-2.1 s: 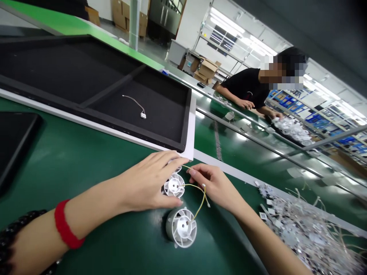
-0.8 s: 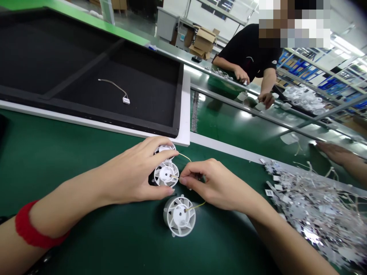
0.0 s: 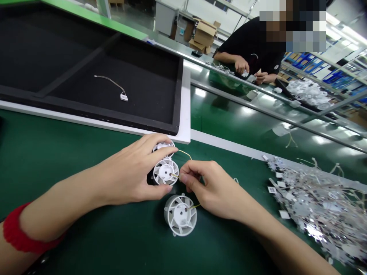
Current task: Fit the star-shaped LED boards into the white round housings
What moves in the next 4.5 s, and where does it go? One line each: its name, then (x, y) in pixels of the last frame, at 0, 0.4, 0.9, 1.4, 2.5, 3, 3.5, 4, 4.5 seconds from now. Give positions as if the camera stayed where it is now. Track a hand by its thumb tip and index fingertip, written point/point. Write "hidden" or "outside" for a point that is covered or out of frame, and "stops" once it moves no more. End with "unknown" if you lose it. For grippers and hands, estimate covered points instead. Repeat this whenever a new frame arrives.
translucent white plastic part with wires: (281, 130) (281, 130) (281, 130) (281, 130) (281, 130) (281, 130) (281, 130) (222, 99) (209, 92)
left hand: (168, 183)/(175, 152) (167, 182)/(176, 152) (176, 185)/(179, 159) (176, 185)/(180, 157) (172, 257)/(186, 186) unknown
right hand: (183, 176)/(184, 187) (181, 174)/(187, 188) (184, 175)/(187, 188) (186, 161)/(182, 163) (186, 216)/(196, 213) (248, 147)/(243, 142) (236, 134)/(232, 129) (220, 108)/(226, 105) (209, 106)/(214, 100)

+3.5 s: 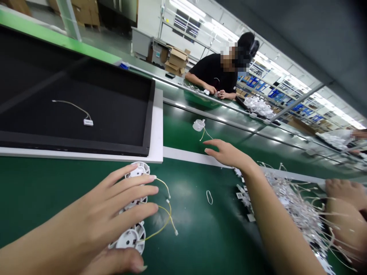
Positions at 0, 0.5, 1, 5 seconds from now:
translucent white plastic part with wires: (198, 125) (190, 123) (181, 119) hidden
left hand: (142, 256)/(155, 213) (146, 246)/(146, 217) (145, 233)/(146, 214) unknown
right hand: (205, 148)/(202, 143) (191, 125)/(196, 122) (181, 124)/(185, 118) (294, 159)/(283, 163)

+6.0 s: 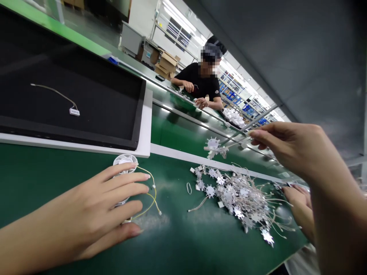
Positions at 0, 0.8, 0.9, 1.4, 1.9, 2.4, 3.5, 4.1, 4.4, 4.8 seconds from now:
star-shaped LED board with wire: (213, 144) (170, 165) (163, 158) (109, 161) (113, 150) (115, 156) (112, 157) (110, 154) (109, 157) (112, 157)
right hand: (250, 132)/(251, 142) (189, 137)/(194, 147) (185, 129)/(191, 141) (140, 97)/(157, 128) (152, 132)/(149, 122) (131, 157)/(110, 151) (106, 152)/(105, 137) (121, 154)/(119, 159) (123, 150)/(130, 163) (128, 147)/(129, 161)

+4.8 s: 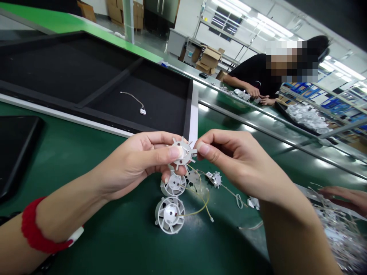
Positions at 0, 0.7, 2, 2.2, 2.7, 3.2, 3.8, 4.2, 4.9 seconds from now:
star-shaped LED board with wire: (183, 153) (182, 158) (180, 158) (181, 158) (181, 159) (180, 158) (180, 158) (180, 159) (171, 155)
white round housing with yellow wire: (179, 162) (179, 162) (179, 162) (179, 163) (180, 162) (180, 161) (180, 161) (179, 162) (172, 158)
left hand: (190, 152)/(191, 151) (185, 158)/(188, 151) (177, 158)/(182, 150) (176, 159)/(182, 151) (178, 160)/(181, 152) (178, 160)/(180, 151) (178, 161)/(181, 149) (182, 168)/(183, 148) (177, 161)/(176, 149)
right hand: (195, 145)/(195, 159) (182, 156)/(191, 167) (182, 162)/(197, 169) (182, 163)/(198, 170) (183, 163)/(200, 170) (185, 162)/(201, 171) (186, 159)/(199, 169) (190, 164)/(193, 172) (187, 157)/(183, 160)

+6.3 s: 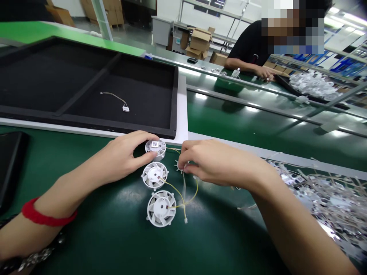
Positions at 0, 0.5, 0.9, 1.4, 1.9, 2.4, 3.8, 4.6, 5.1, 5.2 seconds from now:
star-shaped LED board with wire: (181, 163) (182, 144) (160, 135) (159, 131) (155, 133) (154, 138) (156, 146) (149, 143) stops
left hand: (160, 152)/(159, 141) (165, 161)/(169, 133) (164, 159)/(155, 129) (154, 141)/(155, 141) (150, 138)/(153, 138) (148, 136)/(153, 135) (162, 148)/(164, 130) (153, 141)/(160, 130) (147, 143)/(158, 133) (149, 144)/(158, 132)
right hand: (190, 165)/(179, 171) (186, 127)/(195, 137) (170, 122)/(176, 128) (167, 122)/(169, 118) (159, 151)/(157, 127) (160, 129)/(160, 131) (174, 135)/(170, 149) (172, 141)/(157, 147) (170, 144)/(158, 150) (168, 135)/(160, 144)

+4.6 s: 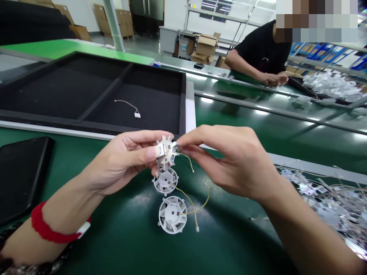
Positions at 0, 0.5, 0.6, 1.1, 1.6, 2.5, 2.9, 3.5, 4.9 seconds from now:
star-shaped LED board with wire: (167, 151) (165, 151) (165, 151) (172, 160) (170, 153) (181, 156) (181, 165) (173, 172) (175, 175)
white round housing with yellow wire: (165, 180) (165, 180) (165, 180) (165, 180) (165, 180) (162, 181) (171, 176) stops
left hand: (170, 150)/(174, 138) (164, 152)/(172, 141) (166, 152)/(172, 139) (174, 160)/(182, 146) (171, 158)/(176, 141) (163, 186)/(175, 143) (174, 189)/(181, 141) (177, 187)/(179, 165) (178, 185)/(180, 169)
right hand: (185, 148)/(171, 154) (184, 152)/(172, 157) (181, 142)/(174, 151) (173, 168)/(182, 172) (174, 151)/(178, 162) (180, 159)/(193, 167) (179, 167)/(196, 176) (175, 175)/(191, 178) (188, 174)/(190, 184)

